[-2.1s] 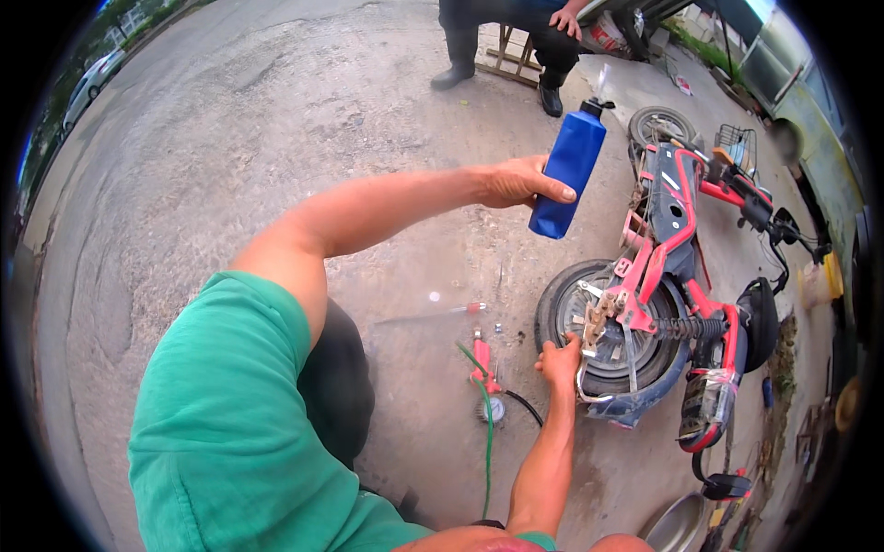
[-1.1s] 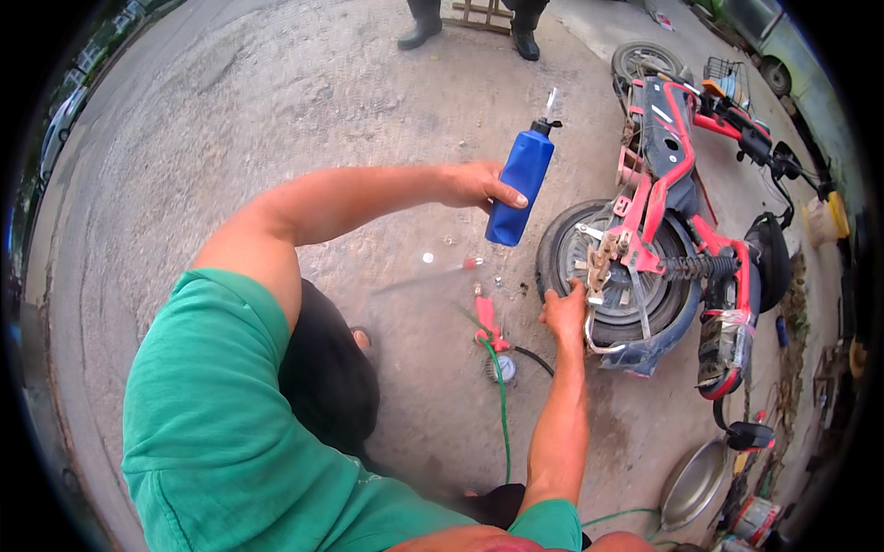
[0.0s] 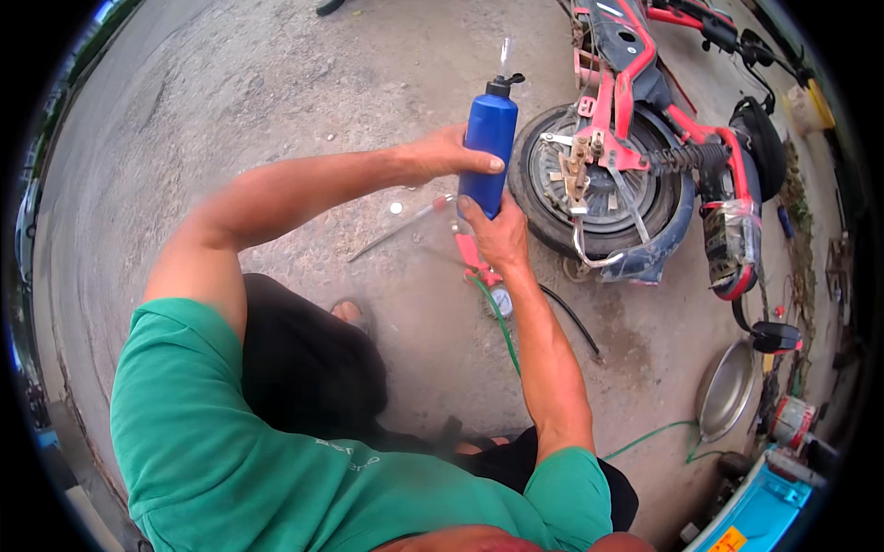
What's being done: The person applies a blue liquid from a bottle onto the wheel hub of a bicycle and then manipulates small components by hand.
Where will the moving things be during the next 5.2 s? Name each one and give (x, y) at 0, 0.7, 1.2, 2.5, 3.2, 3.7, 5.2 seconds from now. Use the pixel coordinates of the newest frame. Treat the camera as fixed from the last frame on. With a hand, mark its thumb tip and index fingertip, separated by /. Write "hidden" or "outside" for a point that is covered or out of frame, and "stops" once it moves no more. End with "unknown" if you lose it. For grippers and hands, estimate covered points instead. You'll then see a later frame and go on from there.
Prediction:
blue squeeze bottle with nozzle: (488, 149) (436, 155) (465, 165) (478, 182) (480, 180) (509, 182) (479, 203)
left hand: (502, 166)/(502, 152) (460, 172)/(464, 139) (469, 182)/(485, 162) (486, 200)/(501, 177) (486, 199)/(497, 179) (507, 195)/(535, 172) (529, 198)/(537, 195)
right hand: (462, 200)/(475, 199) (533, 213)/(546, 193) (551, 210)/(556, 195) stops

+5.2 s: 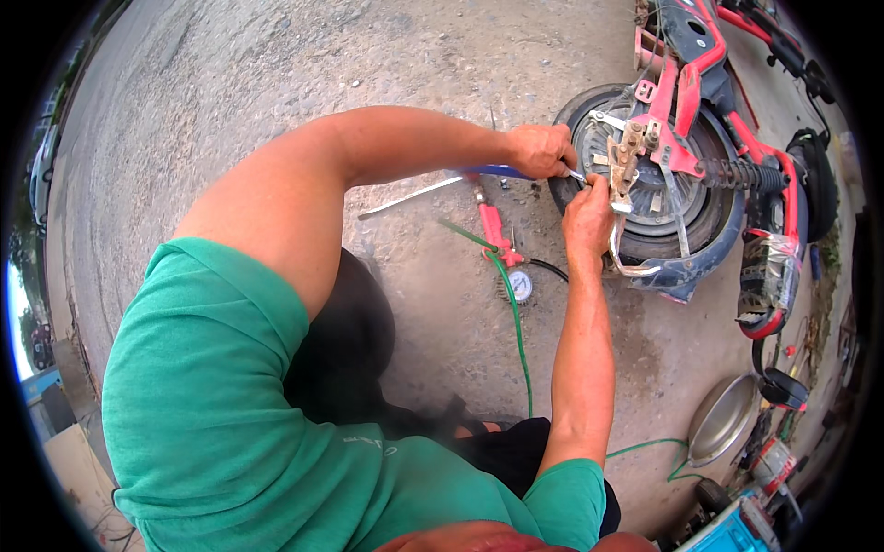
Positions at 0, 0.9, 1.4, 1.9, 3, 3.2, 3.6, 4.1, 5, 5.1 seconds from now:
blue squeeze bottle with nozzle: (506, 171) (498, 169) (501, 168) (506, 187) (509, 185) (496, 181) (498, 179) (504, 134) (523, 125) (522, 124)
left hand: (562, 174)/(571, 172) (570, 173)/(576, 171) (572, 170)/(580, 169) (579, 176)/(577, 173) (575, 190)/(581, 172) (548, 181)/(556, 141) (456, 203)/(471, 166) (460, 136)/(476, 111) (496, 112)/(495, 88) (498, 112)/(496, 88)
right hand: (587, 189)/(591, 179) (589, 189)/(592, 175) (587, 191)/(591, 175) (590, 193)/(599, 175) (584, 187)/(593, 177) (580, 183)/(587, 174) (580, 186)/(586, 175) (578, 188)/(590, 173) (543, 146)/(505, 143) (542, 145)/(503, 141)

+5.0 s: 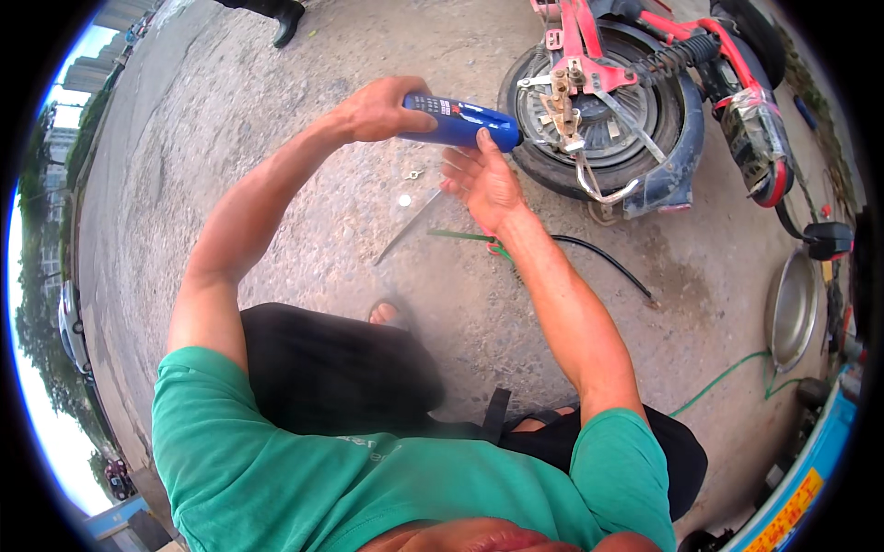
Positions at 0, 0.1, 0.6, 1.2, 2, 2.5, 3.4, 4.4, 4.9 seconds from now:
blue squeeze bottle with nozzle: (460, 123) (459, 122) (460, 123) (460, 123) (462, 125) (463, 131) (464, 137) (467, 164) (465, 162)
left hand: (428, 123)/(423, 105) (430, 122)/(424, 104) (430, 122)/(425, 105) (433, 119)/(429, 104) (437, 122)/(434, 112) (440, 122)/(440, 116) (442, 151)/(438, 113) (465, 179)/(458, 146) (470, 165)/(455, 142)
right hand: (485, 132)/(458, 145) (485, 131)/(456, 145) (486, 132)/(456, 147) (487, 132)/(459, 148) (487, 130)/(461, 141) (481, 133)/(467, 141) (472, 140)/(459, 149) (482, 149)/(472, 155) (496, 144)/(476, 152)

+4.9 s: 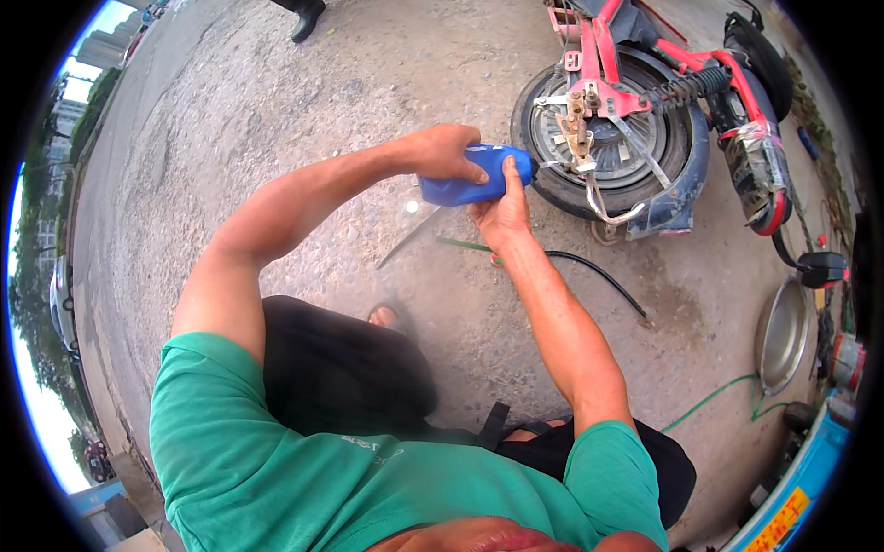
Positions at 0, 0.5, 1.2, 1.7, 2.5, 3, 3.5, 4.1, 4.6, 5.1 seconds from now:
blue squeeze bottle with nozzle: (477, 174) (477, 181) (478, 186) (473, 184) (475, 183) (492, 184) (506, 183) (498, 185) (509, 193) (480, 171)
left hand: (482, 177)/(468, 153) (487, 178)/(472, 167) (490, 181)/(478, 174) (485, 180)/(472, 170) (484, 176)/(472, 167) (487, 202)/(469, 162) (471, 210)/(470, 171) (483, 215)/(482, 176) (499, 217)/(497, 182) (465, 187)/(467, 160)
right hand: (508, 159)/(487, 165) (509, 162)/(493, 167) (506, 168)/(491, 173) (496, 173)/(480, 178) (498, 174)/(483, 178) (503, 175)/(484, 182) (509, 173)/(487, 182) (516, 161)/(497, 167) (517, 165)/(501, 173) (542, 187)/(549, 182)

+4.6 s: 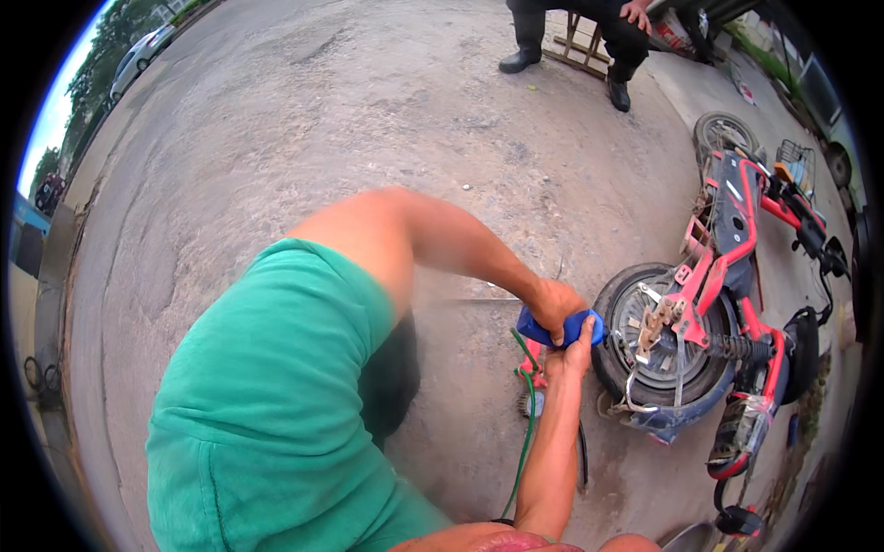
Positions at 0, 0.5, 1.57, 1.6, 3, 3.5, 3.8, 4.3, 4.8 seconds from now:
blue squeeze bottle with nozzle: (561, 326) (557, 295) (560, 267) (560, 266) (579, 237) stops
left hand: (555, 344)/(569, 316) (544, 302)/(558, 283) (596, 319)/(601, 315) (595, 317)/(599, 313) (560, 215)/(550, 212) (529, 242)/(529, 241) (526, 250)/(525, 248) (543, 259)/(542, 253) (602, 302)/(596, 303)
right hand: (591, 316)/(573, 310) (595, 344)/(601, 343) (613, 334)/(618, 330) stops

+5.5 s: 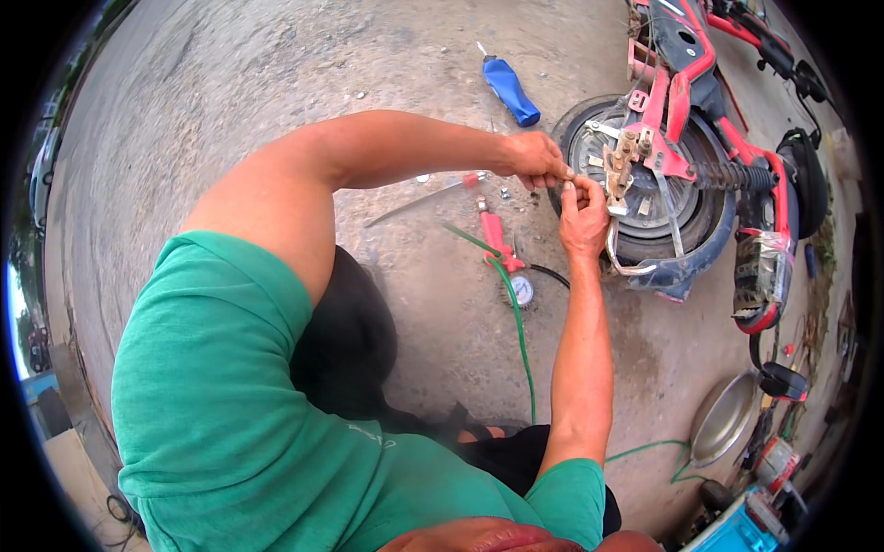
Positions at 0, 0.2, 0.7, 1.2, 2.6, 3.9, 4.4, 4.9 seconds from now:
small metal valve key: hidden hidden hidden hidden hidden (447, 153) (507, 157) (550, 165)
left hand: (573, 176)/(558, 181) (570, 178)/(557, 183) (560, 170)/(556, 170) (571, 176)/(567, 173) (575, 181)/(571, 183) (439, 156)/(441, 152) (497, 159)/(493, 153) (545, 167)/(555, 168)

